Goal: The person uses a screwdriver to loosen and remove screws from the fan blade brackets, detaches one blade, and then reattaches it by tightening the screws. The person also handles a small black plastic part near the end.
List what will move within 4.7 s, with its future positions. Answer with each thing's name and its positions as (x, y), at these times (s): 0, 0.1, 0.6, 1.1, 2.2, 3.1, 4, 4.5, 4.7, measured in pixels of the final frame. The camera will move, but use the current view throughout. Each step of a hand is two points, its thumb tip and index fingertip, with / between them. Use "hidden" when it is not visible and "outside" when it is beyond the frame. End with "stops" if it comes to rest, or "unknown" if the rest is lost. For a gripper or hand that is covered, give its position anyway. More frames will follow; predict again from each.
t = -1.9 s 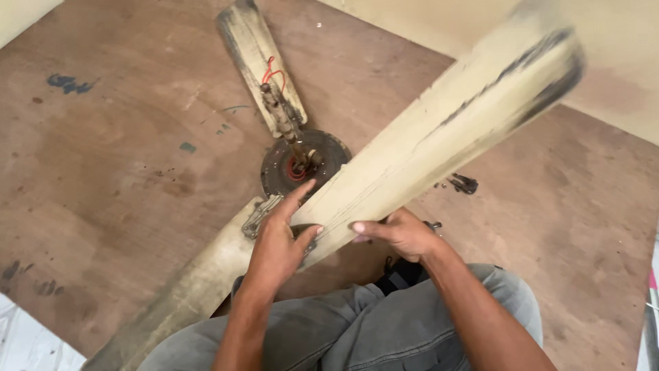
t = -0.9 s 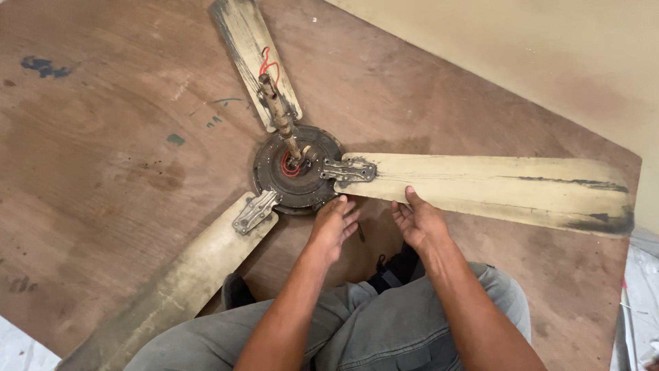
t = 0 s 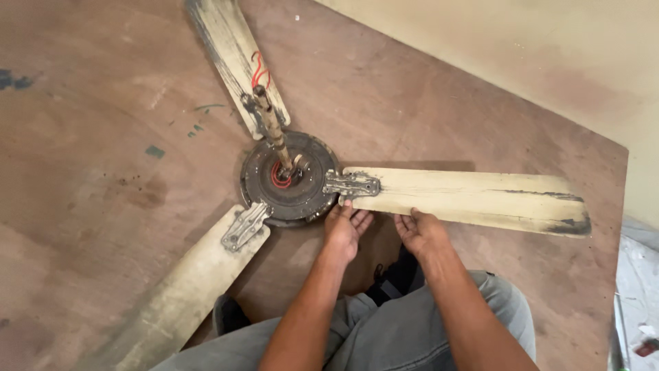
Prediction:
cream fan blade with metal bracket: (463, 199) (465, 194) (465, 189) (485, 140) (449, 160) (460, 201) (454, 188) (464, 188) (461, 189)
left hand: (348, 200)/(354, 197) (348, 198)/(358, 193) (365, 190)/(367, 182) (368, 165)/(376, 158) (366, 180)/(378, 172) (374, 201)/(386, 196) (377, 197)/(387, 192) (386, 202)/(389, 191) (391, 199)/(393, 193)
right hand: (414, 207)/(411, 201) (414, 206)/(412, 199) (406, 205)/(409, 197) (432, 217)/(423, 205) (432, 194)/(433, 182) (505, 243)/(505, 239) (355, 166)/(354, 159) (348, 175)/(345, 164) (344, 181)/(339, 171)

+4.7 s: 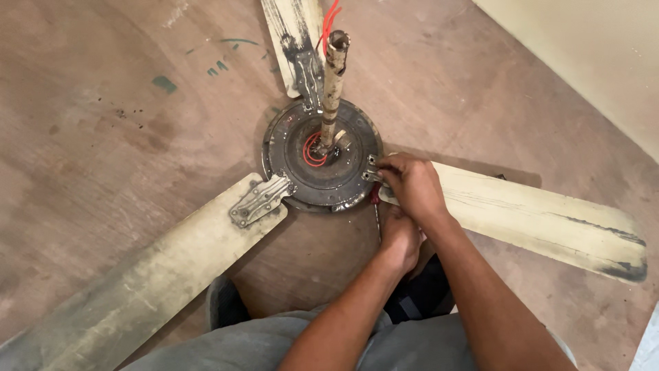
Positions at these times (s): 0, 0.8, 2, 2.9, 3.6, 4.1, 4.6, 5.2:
right hand: (382, 174)/(379, 161) (385, 164)/(383, 153) (378, 165)/(378, 155) (379, 163)/(379, 157) (382, 167)/(375, 158) (378, 167)/(375, 159) (377, 164)/(377, 156) (372, 165)/(382, 164)

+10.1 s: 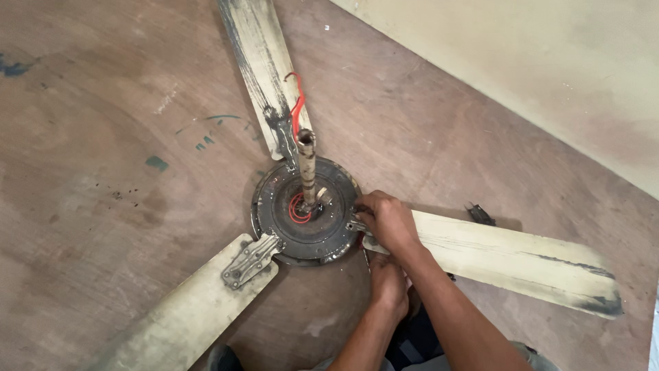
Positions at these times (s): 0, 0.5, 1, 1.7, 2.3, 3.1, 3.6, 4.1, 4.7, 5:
left hand: (401, 254)/(404, 240) (401, 250)/(404, 236) (395, 244)/(403, 239) (390, 244)/(397, 238) (394, 244)/(406, 240) (398, 245)/(411, 240) (398, 243)/(408, 236) (403, 246)/(409, 239) (410, 250)/(418, 249) (408, 248)/(415, 243)
right hand: (360, 217)/(359, 204) (355, 218)/(359, 204) (379, 206)/(384, 195) (460, 301)/(468, 288) (458, 288)/(465, 278) (462, 292)/(464, 281) (544, 292)/(538, 285) (376, 224)/(368, 216) (361, 228)/(357, 218) (361, 230)/(357, 220)

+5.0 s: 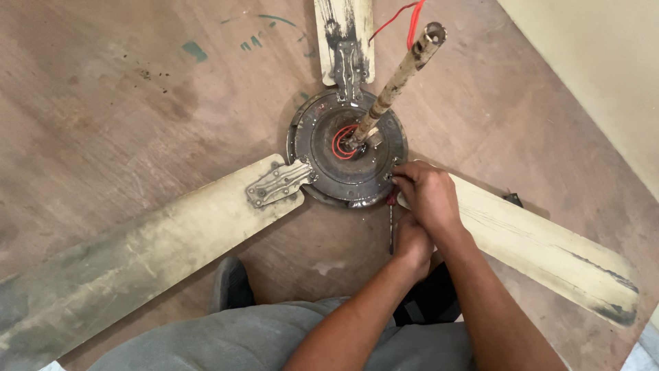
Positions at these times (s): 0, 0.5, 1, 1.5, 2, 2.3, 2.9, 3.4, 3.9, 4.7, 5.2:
cream fan blade with metal bracket: (517, 241) (514, 239) (517, 238) (514, 239) (515, 238) (514, 240) (515, 239) (516, 240) (512, 239) (492, 235) (477, 228)
left hand: (433, 213)/(441, 210) (433, 212)/(440, 209) (431, 204)/(436, 203) (429, 206)/(432, 197) (427, 204)/(429, 199) (430, 205)/(429, 198) (431, 203)/(428, 196) (428, 201)/(426, 193) (428, 204)/(426, 196) (424, 209)/(430, 203) (415, 208)/(421, 204)
right hand: (396, 181)/(396, 169) (395, 183)/(391, 172) (392, 183)/(394, 174) (396, 181)/(393, 170) (395, 181)/(392, 171) (396, 181)/(391, 171) (394, 181)/(394, 173) (392, 182)/(397, 175) (392, 183)/(394, 172) (408, 178)/(418, 166) (447, 191)/(456, 175)

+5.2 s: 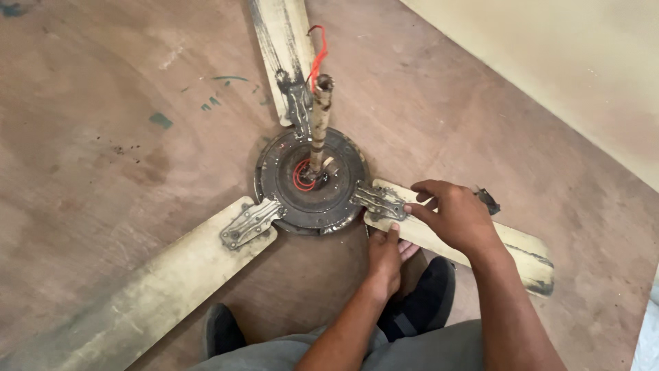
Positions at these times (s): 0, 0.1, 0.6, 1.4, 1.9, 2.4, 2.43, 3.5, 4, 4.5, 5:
cream fan blade with metal bracket: (458, 235) (458, 235) (462, 239) (459, 250) stops
red-handled screwdriver: (368, 230) (368, 230) (356, 230) (392, 296) (438, 200) (408, 179) (406, 177) (395, 182) stops
left hand: (395, 225)/(402, 220) (395, 226)/(398, 220) (360, 250)/(342, 243) (343, 315)/(336, 303) (400, 213)/(399, 182) (380, 194)/(382, 175) (380, 195)/(381, 175) (380, 197)/(375, 174) (379, 199)/(374, 176) (378, 197)/(378, 171) (377, 196)/(379, 166)
right hand: (407, 208)/(416, 191) (410, 210)/(417, 190) (413, 212)/(422, 185) (392, 263)/(377, 237) (429, 196)/(431, 162) (394, 189)/(396, 163) (395, 189)/(396, 161) (387, 190)/(389, 164) stops

